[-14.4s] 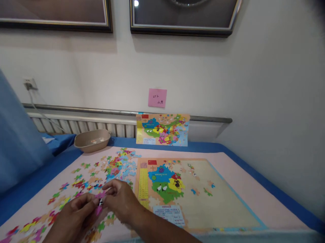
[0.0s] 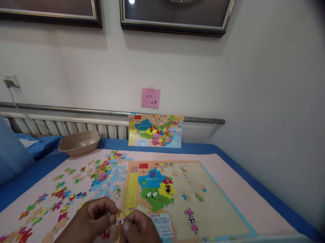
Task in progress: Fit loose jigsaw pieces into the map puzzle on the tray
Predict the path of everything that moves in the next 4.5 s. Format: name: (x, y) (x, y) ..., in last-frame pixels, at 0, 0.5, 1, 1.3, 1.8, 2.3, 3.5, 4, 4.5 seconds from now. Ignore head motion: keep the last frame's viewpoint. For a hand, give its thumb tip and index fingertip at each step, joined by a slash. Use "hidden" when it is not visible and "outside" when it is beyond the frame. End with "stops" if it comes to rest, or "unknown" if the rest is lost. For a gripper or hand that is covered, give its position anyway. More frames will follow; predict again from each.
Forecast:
left hand: (121, 212)/(115, 217) (119, 211)/(120, 214) (116, 212)/(119, 211) (116, 213)/(119, 212) (116, 213)/(119, 213) (119, 215)/(121, 221) unknown
right hand: (121, 221)/(124, 229) (121, 219)/(122, 231) (120, 219)/(121, 234) (119, 218)/(121, 235) (121, 228)/(119, 233) (118, 220)/(120, 228) (195, 181)/(195, 184) (192, 182)/(192, 181) (195, 183)/(192, 180)

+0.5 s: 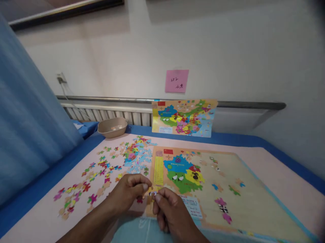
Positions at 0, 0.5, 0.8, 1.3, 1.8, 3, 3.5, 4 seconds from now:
tan jigsaw piece with purple and white marks: (152, 194) (148, 194) (149, 195) (150, 195) (153, 195) hidden (147, 190) (147, 190)
right hand: (151, 193)/(152, 203) (150, 193)/(151, 205) (150, 193)/(150, 206) (152, 201)/(149, 204) (149, 193)/(150, 200) (226, 173)/(227, 176) (222, 174)/(222, 173) (225, 176)/(222, 172)

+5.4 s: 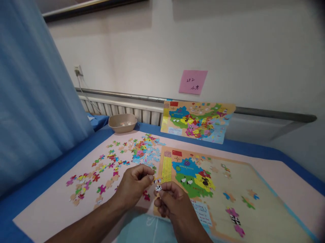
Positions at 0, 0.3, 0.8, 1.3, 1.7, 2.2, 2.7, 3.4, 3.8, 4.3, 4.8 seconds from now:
left hand: (153, 176)/(153, 176) (154, 178)/(154, 177) (155, 178)/(154, 177) (154, 179)/(155, 179) (153, 179)/(155, 178) (155, 180)/(155, 180) (153, 179)/(154, 179) (154, 179)/(154, 180) (153, 180)/(155, 179) (154, 180)/(155, 179) (154, 181)/(156, 182)
right hand: (159, 190)/(160, 189) (160, 189)/(162, 190) (158, 189)/(160, 189) (160, 189)/(161, 189) (161, 188)/(160, 188) (161, 188)/(161, 189) (160, 187)/(158, 187) (157, 185)/(156, 188) (158, 184)/(157, 186) (156, 183)/(158, 186) (156, 182)/(159, 186)

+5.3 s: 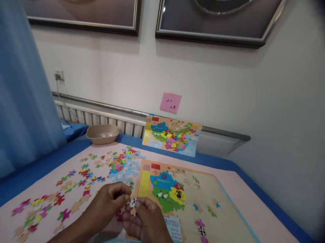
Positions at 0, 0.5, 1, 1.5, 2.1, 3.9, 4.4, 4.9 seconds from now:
tan jigsaw piece with cow face: (133, 206) (134, 204) (134, 205) (133, 203) (133, 203) (211, 187) stops
right hand: (133, 195)/(135, 200) (136, 195)/(135, 199) (135, 195)/(134, 200) (131, 199)/(133, 202) (130, 199)/(132, 202) (218, 188)/(214, 189) (164, 196)/(160, 194) (135, 196)/(136, 197)

